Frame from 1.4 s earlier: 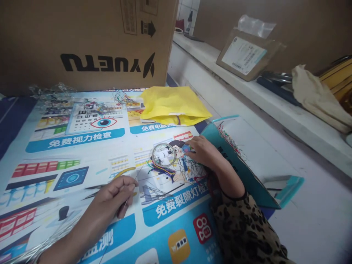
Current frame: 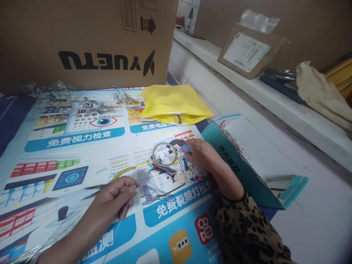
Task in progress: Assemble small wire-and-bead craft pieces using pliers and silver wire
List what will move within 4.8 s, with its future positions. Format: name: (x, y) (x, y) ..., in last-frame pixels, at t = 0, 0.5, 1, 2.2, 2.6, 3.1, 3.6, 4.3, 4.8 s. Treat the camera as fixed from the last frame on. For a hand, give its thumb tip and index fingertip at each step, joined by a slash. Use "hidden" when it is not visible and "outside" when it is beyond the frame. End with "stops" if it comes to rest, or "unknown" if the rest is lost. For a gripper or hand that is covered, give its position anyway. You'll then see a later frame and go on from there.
thin silver wire: (126, 208) (127, 205) (127, 205) (135, 188) (135, 195) (133, 192) (135, 187) stops
left hand: (135, 185)/(138, 187) (137, 184)/(138, 187) (139, 184)/(139, 188) (135, 188)/(133, 196) (133, 198)/(135, 200) (136, 189)/(133, 198) (136, 190)/(136, 194) (136, 190)/(135, 195) (136, 189)/(133, 197)
right hand: (189, 152)/(187, 146) (188, 151)/(188, 147) (186, 151)/(183, 142) (157, 176)/(150, 172) (141, 182)/(137, 181) (140, 182)/(139, 187) (160, 159)/(152, 157) (157, 155)/(155, 156) (147, 165)/(143, 163)

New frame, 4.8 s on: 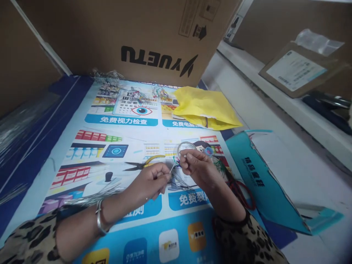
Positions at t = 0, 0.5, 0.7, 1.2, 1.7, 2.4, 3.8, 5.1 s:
thin silver wire: (170, 173) (170, 175) (170, 176) (169, 178) (168, 181) (169, 177) stops
small silver bead: (185, 155) (184, 159) (182, 159) (180, 160) (180, 160) (179, 160) (175, 161) hidden
left hand: (171, 174)/(168, 180) (172, 176)/(168, 182) (172, 176)/(168, 182) (170, 178)/(168, 183) (170, 178)/(168, 183) (169, 180)/(167, 183) (173, 176)/(169, 180) (176, 181)/(171, 177)
right hand: (187, 156)/(182, 154) (185, 157)/(181, 159) (184, 157)/(181, 158) (182, 159)/(179, 159) (182, 159)/(179, 158) (182, 158)/(178, 159) (180, 162)/(176, 160) (175, 170)/(169, 172)

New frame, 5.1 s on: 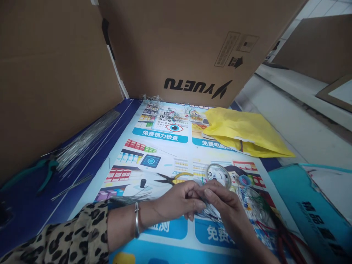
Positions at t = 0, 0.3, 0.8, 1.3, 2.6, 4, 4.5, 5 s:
left hand: (207, 204)/(200, 199) (205, 200)/(198, 207) (205, 197)/(197, 205) (205, 197)/(197, 206) (207, 198)/(198, 205) (204, 201)/(196, 209) stops
right hand: (205, 192)/(199, 193) (211, 190)/(203, 187) (223, 178)/(220, 181) (217, 179)/(214, 180) (217, 180)/(213, 179) (214, 184)/(209, 186) (214, 186)/(208, 184) (214, 183)/(207, 184)

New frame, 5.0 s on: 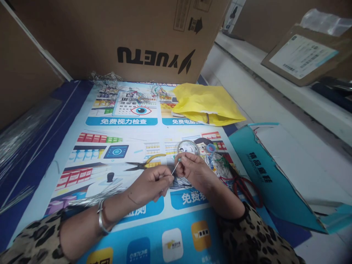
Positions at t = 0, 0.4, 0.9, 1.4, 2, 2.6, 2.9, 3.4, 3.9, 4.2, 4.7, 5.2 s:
thin silver wire: (171, 175) (171, 175) (171, 175) (171, 177) (168, 178) (163, 183) (159, 187) (161, 188) (160, 191) (156, 195) stops
left hand: (175, 176)/(168, 184) (175, 176)/(168, 186) (175, 175)/(167, 185) (176, 177)/(169, 185) (176, 177)/(169, 182) (173, 169)/(173, 176) (172, 168)/(172, 177) (172, 169)/(174, 180) (173, 173)/(172, 182) (172, 174)/(171, 183) stops
right hand: (182, 158)/(176, 161) (181, 157)/(178, 162) (182, 157)/(180, 164) (181, 160)/(178, 163) (175, 170)/(168, 173) (188, 151)/(182, 152) (192, 147)/(187, 144) (194, 149)/(190, 150) (181, 162)/(177, 159) (180, 163)/(176, 162) (181, 165)/(179, 161) (178, 166)/(177, 162)

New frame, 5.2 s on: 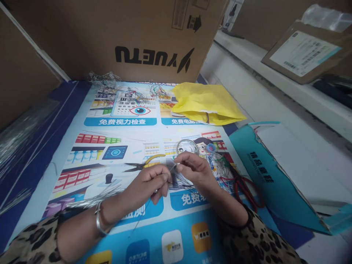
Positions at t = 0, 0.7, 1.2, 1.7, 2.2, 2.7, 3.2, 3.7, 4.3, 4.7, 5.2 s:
small silver bead: hidden hidden hidden hidden hidden hidden hidden hidden hidden (190, 151) (178, 163)
left hand: (170, 174)/(168, 183) (170, 175)/(170, 183) (170, 174)/(169, 183) (171, 176)/(170, 184) (171, 176)/(169, 185) (171, 173)/(171, 187) (175, 178)/(175, 180) (171, 171)/(173, 176) (171, 172)/(173, 177) (171, 172)/(173, 177) (171, 174)/(172, 184)
right hand: (177, 167)/(176, 163) (177, 166)/(177, 163) (181, 163)/(177, 161) (181, 161)/(178, 166) (178, 166)/(175, 166) (177, 173)/(174, 163) (176, 174)/(173, 175) (187, 147)/(183, 147) (184, 150)/(183, 151) (192, 152)/(192, 153) (180, 161)/(180, 166)

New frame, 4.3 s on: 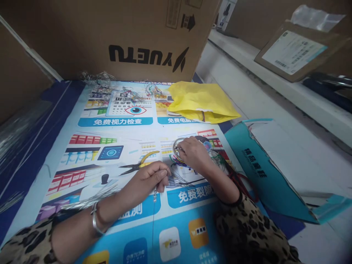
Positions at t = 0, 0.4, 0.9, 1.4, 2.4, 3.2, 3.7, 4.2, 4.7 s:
small silver bead: hidden (185, 149) (174, 161) (173, 164) (173, 165) (172, 163) hidden hidden hidden
left hand: (168, 170)/(169, 175) (167, 170)/(169, 175) (167, 172)/(169, 182) (168, 172)/(168, 183) (168, 173)/(167, 184) (168, 173)/(166, 183) (168, 172)/(165, 184) (170, 176)/(168, 183) (169, 174)/(169, 178)
right hand: (180, 149)/(179, 150) (188, 150)/(188, 151) (176, 159)/(176, 164) (173, 162)/(173, 167) (172, 160)/(176, 173) (175, 159)/(174, 172) (172, 167)/(173, 172) (172, 169)/(175, 176) (183, 151)/(181, 153)

